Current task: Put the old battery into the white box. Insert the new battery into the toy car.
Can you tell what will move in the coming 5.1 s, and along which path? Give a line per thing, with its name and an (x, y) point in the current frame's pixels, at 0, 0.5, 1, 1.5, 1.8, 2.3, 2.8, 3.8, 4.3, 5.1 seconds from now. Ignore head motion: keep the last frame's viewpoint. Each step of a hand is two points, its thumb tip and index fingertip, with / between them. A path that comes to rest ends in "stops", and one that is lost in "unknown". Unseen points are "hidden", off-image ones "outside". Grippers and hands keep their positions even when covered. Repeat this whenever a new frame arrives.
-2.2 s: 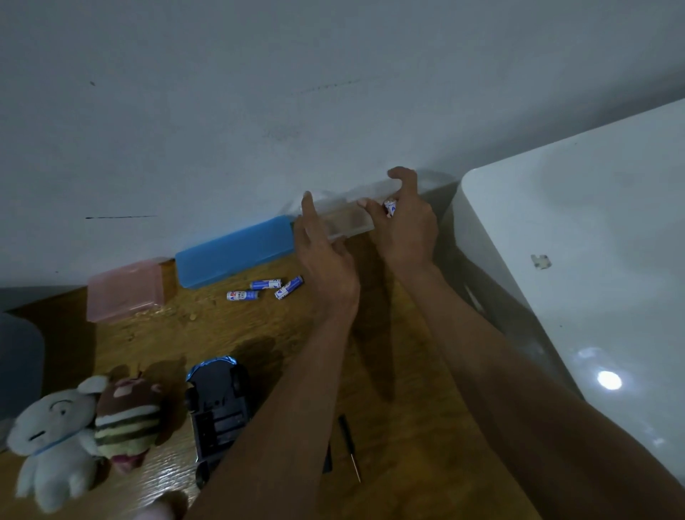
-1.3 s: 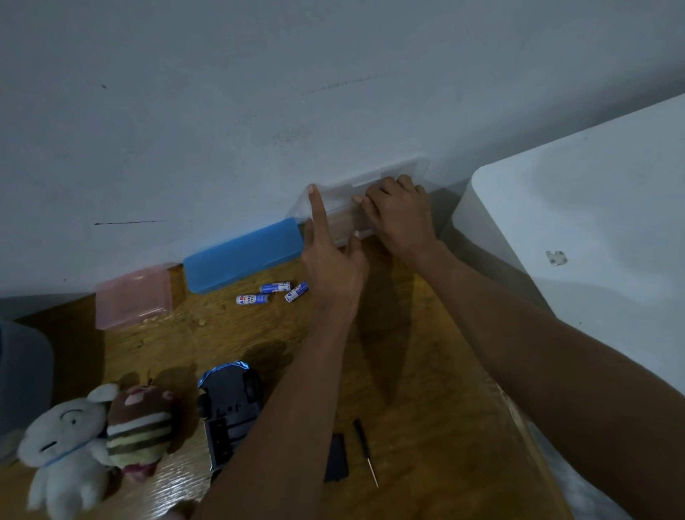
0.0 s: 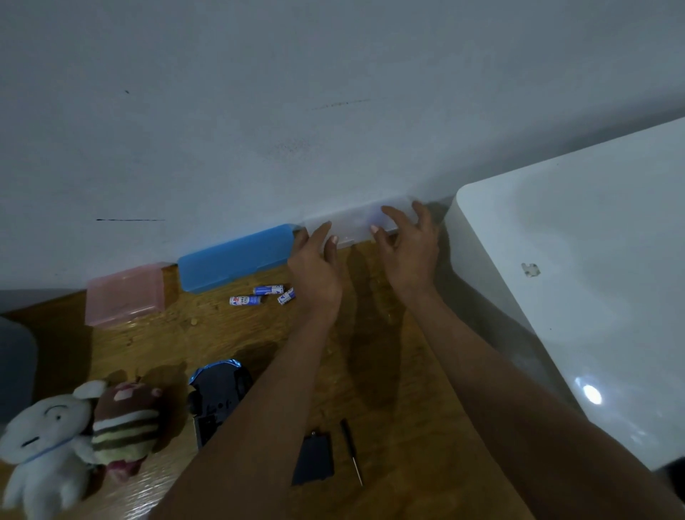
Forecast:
blue and white battery: (245, 300) (245, 300) (245, 300) (253, 310) (251, 310) (258, 338) (183, 408) (150, 406) (145, 398) (190, 430)
blue toy car: (222, 416) (222, 416) (222, 416) (236, 424) (236, 424) (229, 429) (195, 419) (177, 407) (172, 400) (205, 438)
left hand: (330, 238)/(322, 223) (325, 248)/(321, 225) (221, 329)/(220, 315) (241, 428)/(209, 371) (261, 468)/(213, 371) (244, 475)/(200, 381) (209, 477)/(150, 370) (187, 464)/(123, 365) (184, 458)/(115, 359) (211, 495)/(161, 391)
right hand: (373, 223)/(383, 210) (372, 221)/(383, 208) (261, 299)/(255, 284) (247, 317)/(253, 298) (240, 321)/(257, 303) (241, 320)/(239, 319) (166, 396)/(191, 390) (163, 397)/(162, 411) (154, 392)/(161, 399) (202, 387)/(201, 408)

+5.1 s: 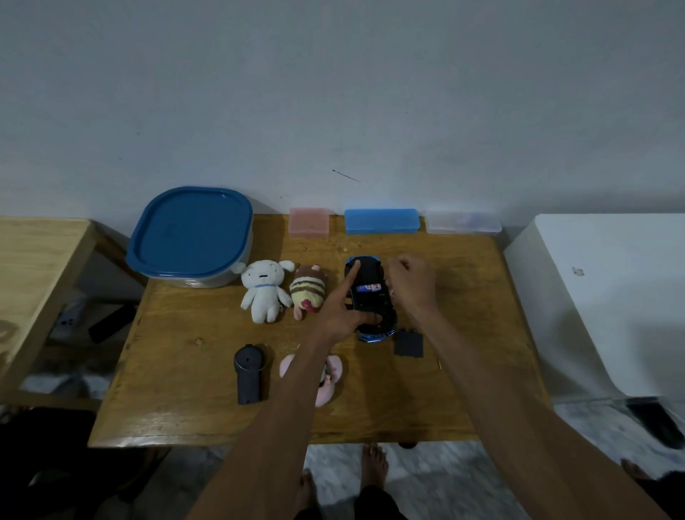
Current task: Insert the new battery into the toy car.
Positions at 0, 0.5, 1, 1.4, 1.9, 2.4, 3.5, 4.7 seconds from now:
blue and white battery: (368, 288) (367, 293) (371, 296) (361, 291) hidden hidden (355, 278) (362, 278)
blue and white battery: hidden (388, 280) (379, 282) (372, 284) (360, 293) (364, 295) (364, 276) (363, 287)
blue toy car: (370, 298) (372, 304) (374, 306) (366, 301) (365, 298) (368, 301) (360, 289) (368, 290)
left hand: (377, 320)/(358, 264) (378, 324)/(360, 268) (379, 329)/(364, 273) (372, 321)/(355, 267) (368, 323)/(356, 266) (370, 323)/(361, 265) (365, 312)/(348, 256) (369, 313)/(359, 257)
right hand: (392, 261)/(388, 271) (364, 284)/(374, 275) (381, 266)/(380, 278) (365, 292)/(374, 276) (362, 293)/(359, 287) (365, 292)/(361, 285) (368, 265)/(368, 268) (364, 286)/(361, 280)

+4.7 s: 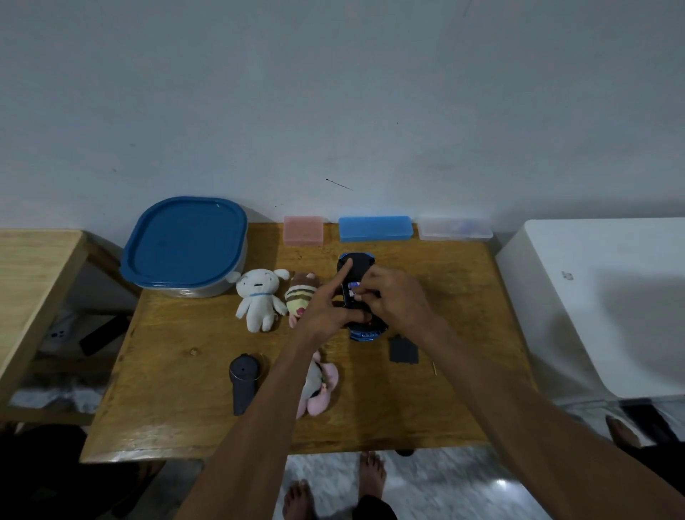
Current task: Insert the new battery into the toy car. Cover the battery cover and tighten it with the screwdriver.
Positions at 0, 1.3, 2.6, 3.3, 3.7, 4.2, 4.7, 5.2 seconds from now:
blue and white battery: hidden (364, 286) (361, 306) (358, 310) (354, 312) (356, 311) hidden hidden
blue toy car: (362, 297) (351, 287) (360, 302) stops
black battery cover: (404, 350) (404, 350) (404, 347) (385, 279) (356, 297) stops
left hand: (364, 320)/(352, 265) (358, 312)/(340, 255) (366, 329)/(348, 270) stops
right hand: (359, 293)/(355, 287) (362, 281)/(376, 279) (394, 351)/(413, 340) (397, 266)/(397, 259) (367, 282)/(365, 277) stops

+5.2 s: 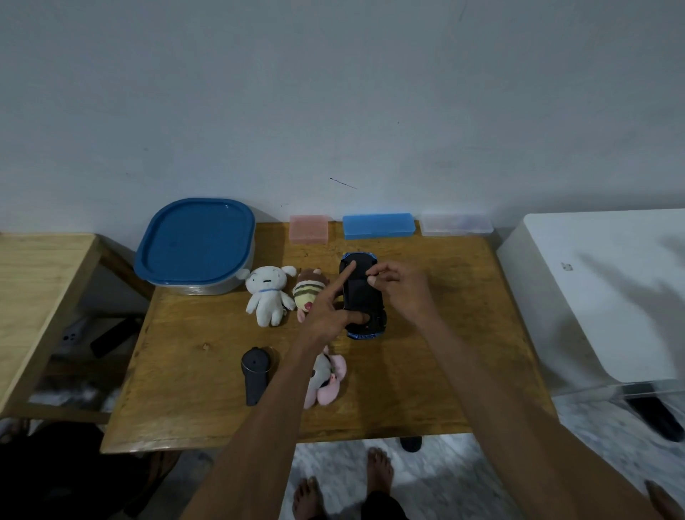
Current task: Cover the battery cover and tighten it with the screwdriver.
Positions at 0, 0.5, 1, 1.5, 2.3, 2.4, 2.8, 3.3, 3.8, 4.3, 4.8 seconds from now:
blue toy car: (363, 296) (370, 295) (377, 306) (382, 307) (374, 296) (373, 296) (374, 296) (377, 297) (378, 299) (383, 302) (383, 301)
black battery cover: (363, 291) (369, 293) (378, 304) (383, 306) (374, 295) (374, 294) (374, 295) (376, 295) (376, 296) (381, 298) (382, 298)
small black screwdriver: hidden hidden hidden (436, 319) (397, 265) (396, 265) (393, 262) (394, 263) (397, 266) (400, 260) (401, 261)
left hand: (365, 321)/(355, 264) (369, 320)/(370, 271) (379, 329)/(377, 284) (383, 330)/(381, 286) (375, 317)/(372, 275) (375, 318)/(372, 275) (375, 317)/(371, 276) (380, 316)/(373, 275) (382, 317)/(374, 277) (388, 319)/(380, 278) (387, 320)/(380, 279)
right hand: (371, 279)/(368, 274) (375, 279)/(376, 276) (431, 298)/(433, 300) (430, 319)/(430, 318) (403, 259)/(405, 257) (403, 259)/(405, 257) (396, 262)/(399, 255) (395, 259)/(399, 252) (395, 258)/(404, 254) stops

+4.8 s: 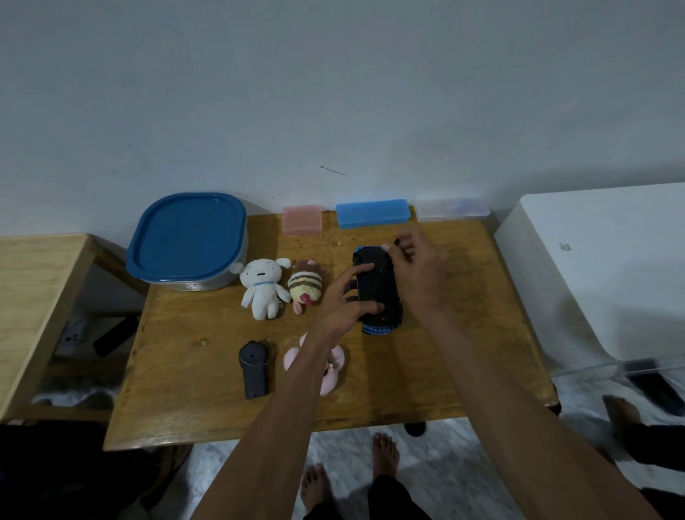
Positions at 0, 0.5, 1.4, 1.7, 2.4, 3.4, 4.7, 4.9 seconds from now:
blue toy car: (378, 289) (376, 287) (373, 281) (374, 280) (378, 280) (385, 275) (391, 289) (394, 291)
small black screwdriver: (392, 248) (386, 247) (387, 240) (386, 239) (397, 241) (449, 237) (461, 239) (457, 239)
left hand: (383, 308)/(374, 267) (379, 305)/(372, 265) (376, 299)/(370, 258) (377, 299)/(371, 258) (375, 284)/(377, 256) (404, 276)/(398, 245) (424, 293)/(403, 257) (436, 295)/(404, 260)
right hand: (388, 243)/(398, 236) (386, 242)/(392, 235) (383, 236)/(391, 226) (380, 236)/(391, 229) (390, 232)/(407, 227) (448, 226)/(462, 224) (450, 233)/(454, 239) (451, 240)/(456, 241)

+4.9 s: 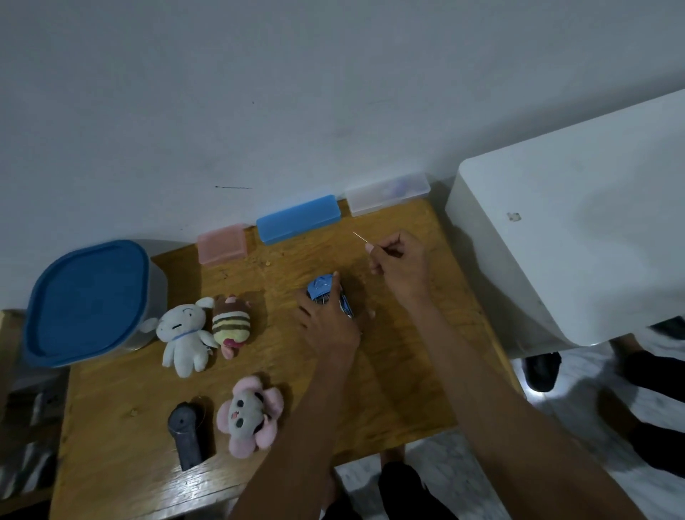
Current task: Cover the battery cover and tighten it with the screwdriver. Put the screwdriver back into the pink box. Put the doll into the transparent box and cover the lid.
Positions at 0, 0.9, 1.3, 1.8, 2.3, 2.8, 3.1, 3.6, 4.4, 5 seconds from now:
small black screwdriver: (376, 246) (242, 243) (235, 238) (225, 233) (228, 236) (222, 235) (221, 247) stops
small pink box: (222, 244) (218, 247) (229, 244) (219, 245) (218, 242) (219, 241) (215, 238) (216, 244) (190, 249) (187, 257)
left hand: (374, 306)/(333, 272) (219, 263)/(192, 240) (218, 259)/(211, 241) (203, 258)/(186, 226) (200, 256)/(177, 220) (199, 264)/(183, 219) (202, 257)/(183, 216) (207, 256)/(189, 224) (175, 244)/(175, 233) (67, 318)/(46, 305)
right hand: (372, 246)/(377, 246) (236, 245)/(237, 240) (231, 255)/(226, 235) (211, 230)/(214, 217) (224, 235)/(224, 233) (219, 235)/(218, 227) (222, 245)/(223, 238) (229, 229)/(224, 224) (202, 237)/(207, 230) (117, 302)/(134, 268)

